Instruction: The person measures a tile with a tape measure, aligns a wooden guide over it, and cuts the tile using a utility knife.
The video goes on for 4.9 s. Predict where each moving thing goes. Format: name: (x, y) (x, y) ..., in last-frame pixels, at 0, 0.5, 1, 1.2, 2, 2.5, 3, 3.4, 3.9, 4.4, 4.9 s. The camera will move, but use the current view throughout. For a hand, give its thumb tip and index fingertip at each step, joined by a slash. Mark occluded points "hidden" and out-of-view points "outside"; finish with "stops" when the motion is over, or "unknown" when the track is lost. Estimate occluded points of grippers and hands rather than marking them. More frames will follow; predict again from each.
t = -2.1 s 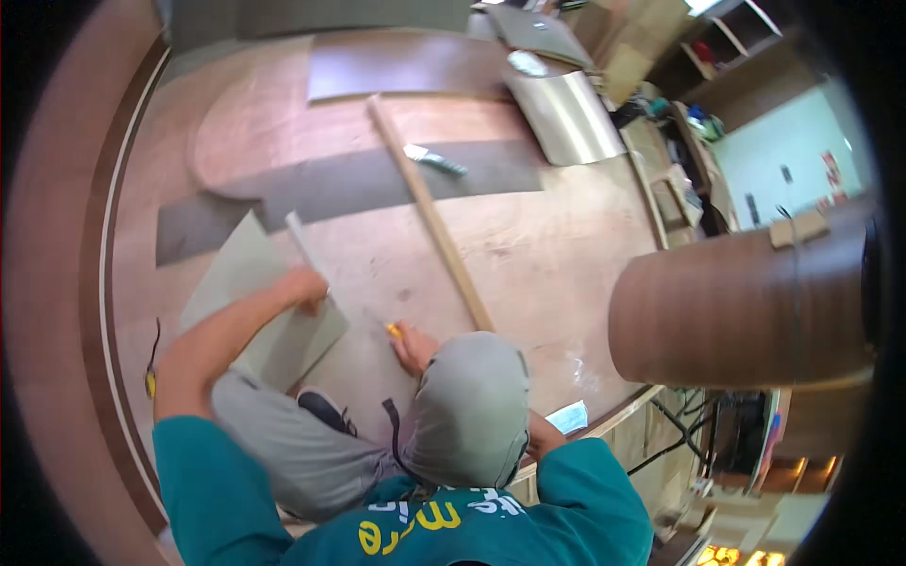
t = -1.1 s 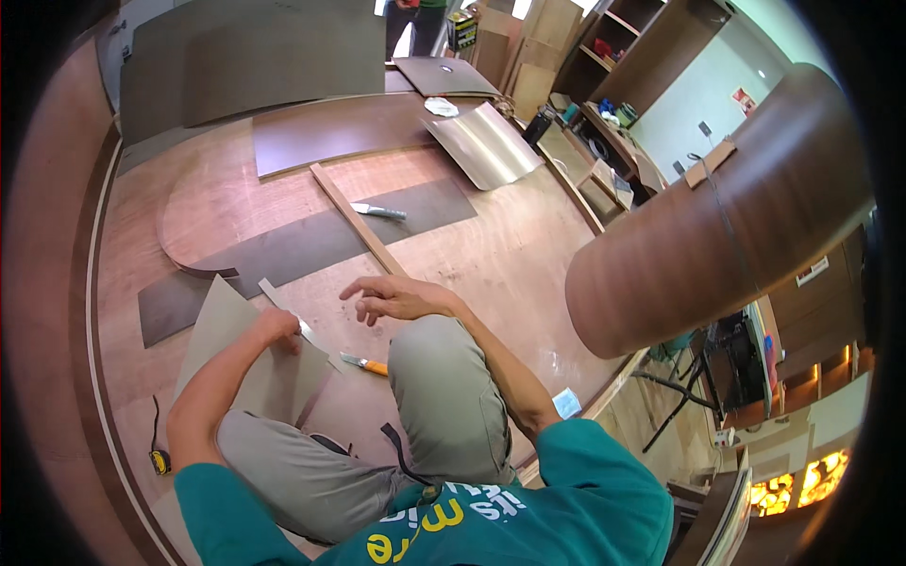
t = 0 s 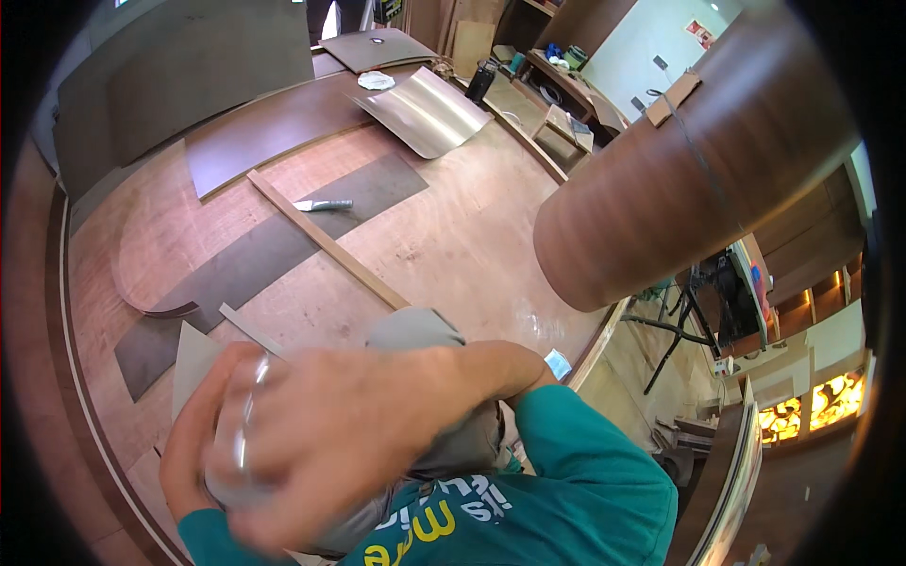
grey-beige laminate tile sheet: (193, 361) (246, 388) (244, 389) (232, 395) (249, 374) (251, 373) (254, 369) (253, 369) (260, 370) (256, 376) (255, 377)
left hand: (272, 379)/(268, 368) (285, 367)/(281, 358) (287, 364)/(282, 357) (276, 350)/(270, 348) (277, 313)/(266, 315) (280, 317)/(274, 316) (285, 321)/(279, 318) (291, 323)/(284, 318) (299, 324)/(287, 320) (294, 331)/(284, 325) (290, 334)/(280, 332)
right hand: (296, 466)/(264, 485) (278, 347)/(254, 336) (244, 221)/(218, 208) (227, 229)/(195, 217) (307, 317)/(303, 319) (309, 317)/(302, 322) (305, 326)/(307, 327) (308, 326)/(306, 322) (320, 332)/(312, 321) (317, 339)/(311, 327) (327, 329)/(319, 323)

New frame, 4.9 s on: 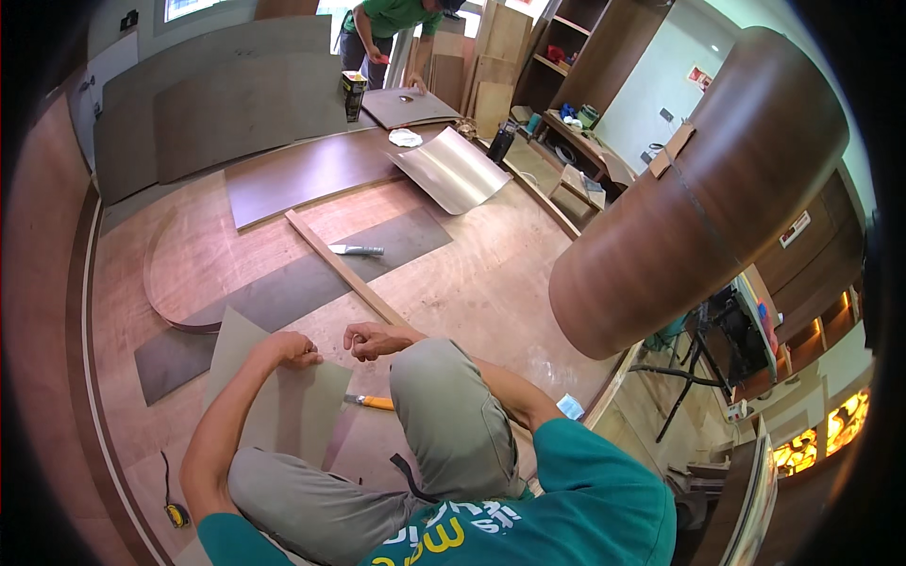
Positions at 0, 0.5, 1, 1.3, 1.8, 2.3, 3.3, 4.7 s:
grey-beige laminate tile sheet: (280, 396) (280, 394) (277, 398) (281, 392) (282, 379) (268, 265) (314, 227) (295, 186)
left hand: (320, 359)/(309, 358) (319, 360)/(308, 358) (316, 362)/(306, 362) (322, 351)/(308, 351) (320, 329)/(306, 328) (240, 205)/(231, 215) (225, 198)/(234, 193) (230, 182)/(237, 175)
right hand: (357, 356)/(350, 351) (355, 355)/(346, 352) (354, 357)/(345, 354) (353, 355)/(344, 349) (342, 339)/(339, 347) (369, 244)/(374, 223) (426, 190)/(413, 190) (303, 248)/(304, 224)

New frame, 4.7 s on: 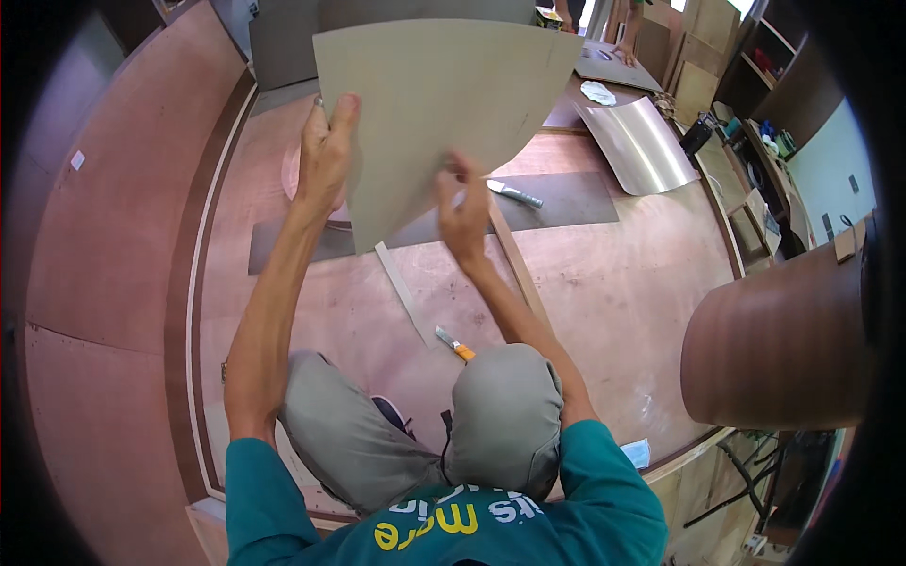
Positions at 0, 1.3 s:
right hand: (433, 183)/(440, 156) (441, 162)/(441, 142)

